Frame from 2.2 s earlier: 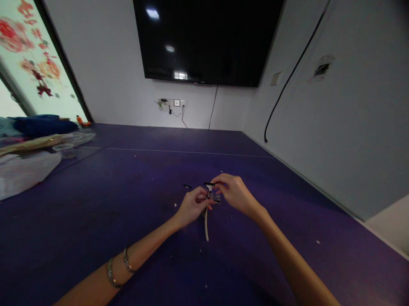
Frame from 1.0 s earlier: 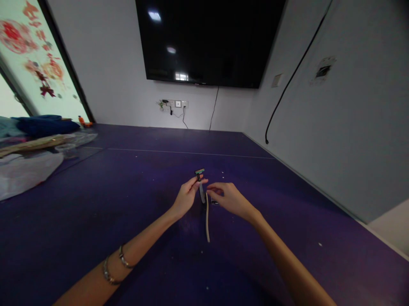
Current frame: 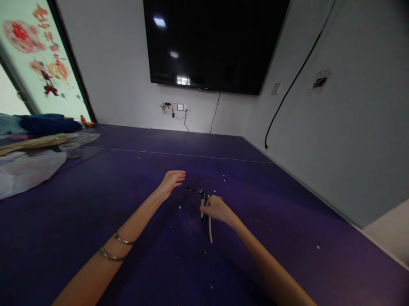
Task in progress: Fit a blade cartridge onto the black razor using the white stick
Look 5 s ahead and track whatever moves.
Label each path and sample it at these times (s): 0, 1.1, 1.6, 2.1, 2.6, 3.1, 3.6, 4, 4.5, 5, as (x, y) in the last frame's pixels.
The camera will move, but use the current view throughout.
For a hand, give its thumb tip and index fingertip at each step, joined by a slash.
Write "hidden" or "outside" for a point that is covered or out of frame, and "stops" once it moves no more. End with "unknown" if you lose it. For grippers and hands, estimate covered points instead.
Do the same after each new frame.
small dark blade cartridge: (190, 189) (191, 189) (192, 188) (192, 186) (213, 186) (213, 189) (216, 191) (217, 190) (219, 190) (218, 199)
left hand: (185, 175)/(187, 174) (191, 191)/(190, 188) (195, 190)/(191, 186) (195, 188)/(193, 182) (214, 194)/(216, 181) (216, 197)/(218, 183) (213, 193)/(216, 191) (211, 192)/(213, 191) (210, 191)/(213, 186) (208, 189)/(212, 187)
right hand: (203, 207)/(207, 214) (219, 203)/(224, 211) (223, 201)/(227, 209) (224, 197)/(225, 203) (221, 188)/(218, 185) (217, 193)/(217, 191) (221, 192)/(219, 194) (223, 194)/(220, 192) (224, 193)/(222, 193) (223, 200)/(221, 200)

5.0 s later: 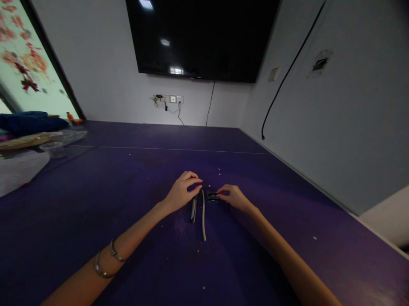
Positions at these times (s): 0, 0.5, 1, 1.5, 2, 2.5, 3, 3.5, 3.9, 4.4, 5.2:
black razor with grey handle: (194, 208) (194, 208) (194, 208) (194, 208) (194, 208) (194, 206) (194, 205) (199, 191) (206, 189) (250, 191) (263, 199)
left hand: (200, 186)/(204, 183) (201, 186)/(204, 184) (201, 187)/(204, 185) (194, 190)/(194, 191) (191, 206)/(187, 208) (198, 207)/(190, 210) (197, 208)/(191, 210) (200, 197)/(195, 202) (208, 198)/(202, 201) (206, 209)/(200, 212) (205, 208)/(201, 212)
right hand: (218, 195)/(216, 195) (217, 195)/(215, 195) (217, 195)/(215, 195) (217, 195)/(213, 195) (216, 198)/(211, 195) (217, 196)/(213, 194) (221, 192)/(217, 193) (209, 187)/(209, 186) (204, 191)/(206, 189) (246, 187)/(246, 192) (262, 197)/(260, 199)

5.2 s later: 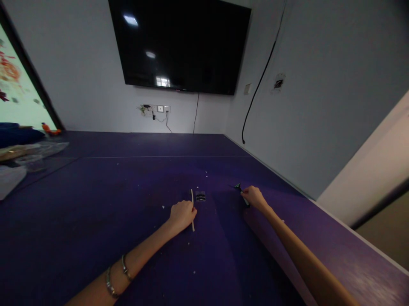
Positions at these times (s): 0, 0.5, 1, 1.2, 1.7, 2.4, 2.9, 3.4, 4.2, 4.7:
white stick: (192, 210) (212, 211) (215, 214) (234, 200) (256, 200) (255, 202) (252, 204) stops
clear plastic cartridge case: (201, 196) (201, 196) (201, 196) (201, 196) (199, 197) (202, 198) (217, 204) (253, 191) (259, 193) (258, 194)
left hand: (193, 208)/(190, 212) (211, 208)/(207, 210) (216, 212)/(210, 214) (206, 205)/(202, 206) (198, 203)/(199, 189) (200, 203)/(204, 189) (216, 212)/(219, 193) (201, 198)/(201, 189) (192, 198)/(193, 192) (186, 198)/(188, 193)
right hand: (243, 194)/(242, 196) (212, 199)/(210, 198) (213, 202)/(211, 201) (232, 192)/(229, 190) (252, 194)/(251, 196) (239, 194)/(236, 190) (221, 214)/(216, 199) (257, 197)/(249, 187) (263, 199)/(254, 190) (264, 197)/(254, 187)

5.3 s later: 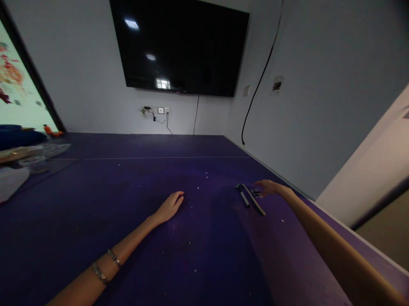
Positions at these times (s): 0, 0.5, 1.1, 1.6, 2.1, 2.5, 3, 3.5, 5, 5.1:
black razor with grey handle: (243, 196) (243, 196) (243, 196) (243, 196) (243, 196) (243, 196) (243, 197) (226, 189) (185, 204) (186, 204)
left hand: (183, 197)/(185, 194) (164, 195)/(165, 191) (156, 197)/(154, 191) (156, 197)/(155, 191) (156, 198)/(154, 191) (156, 198)/(154, 191) (155, 198)/(154, 191) (177, 191)/(180, 192) (189, 199)/(183, 204) (189, 199)/(183, 203)
right hand: (263, 194)/(253, 185) (230, 188)/(225, 182) (216, 197)/(217, 190) (217, 197)/(218, 190) (218, 197)/(217, 190) (243, 186)/(241, 182) (244, 199)/(245, 202) (228, 190)/(227, 192) (214, 186)/(212, 189) (214, 187)/(212, 189)

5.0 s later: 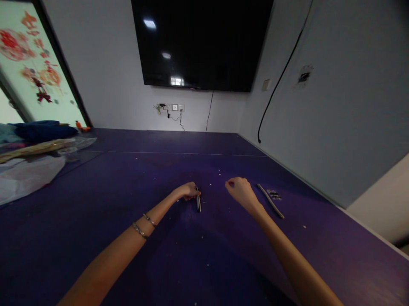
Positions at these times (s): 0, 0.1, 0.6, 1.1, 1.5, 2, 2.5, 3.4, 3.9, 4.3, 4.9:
white stick: (270, 201) (270, 201) (270, 201) (269, 201) (267, 201) (220, 202) (205, 202) stops
left hand: (201, 194)/(195, 198) (201, 194)/(195, 198) (203, 199)/(197, 201) (200, 198)/(194, 203) (200, 196)/(194, 202) (199, 194)/(194, 201) (198, 195)/(195, 200) (191, 190)/(190, 197) stops
right hand: (227, 183)/(226, 185) (228, 184)/(226, 186) (248, 186)/(247, 187) (267, 195)/(275, 201) (265, 197)/(270, 203) (218, 196)/(222, 202) (203, 197)/(207, 199) (249, 187)/(249, 187) (272, 198)/(273, 189) unknown

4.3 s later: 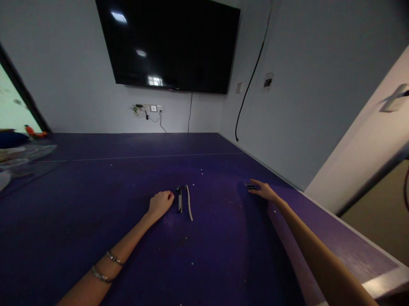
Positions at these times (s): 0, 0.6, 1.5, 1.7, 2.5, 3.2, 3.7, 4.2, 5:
clear plastic cartridge case: (251, 186) (251, 186) (198, 193) (198, 195) stops
left hand: (173, 194)/(171, 200) (173, 195)/(171, 200) (173, 196)/(172, 200) (173, 196)/(172, 200) (173, 197)/(172, 200) (164, 190)/(161, 185) (164, 192)/(161, 186) (164, 192)/(161, 186) (179, 194)/(176, 196)

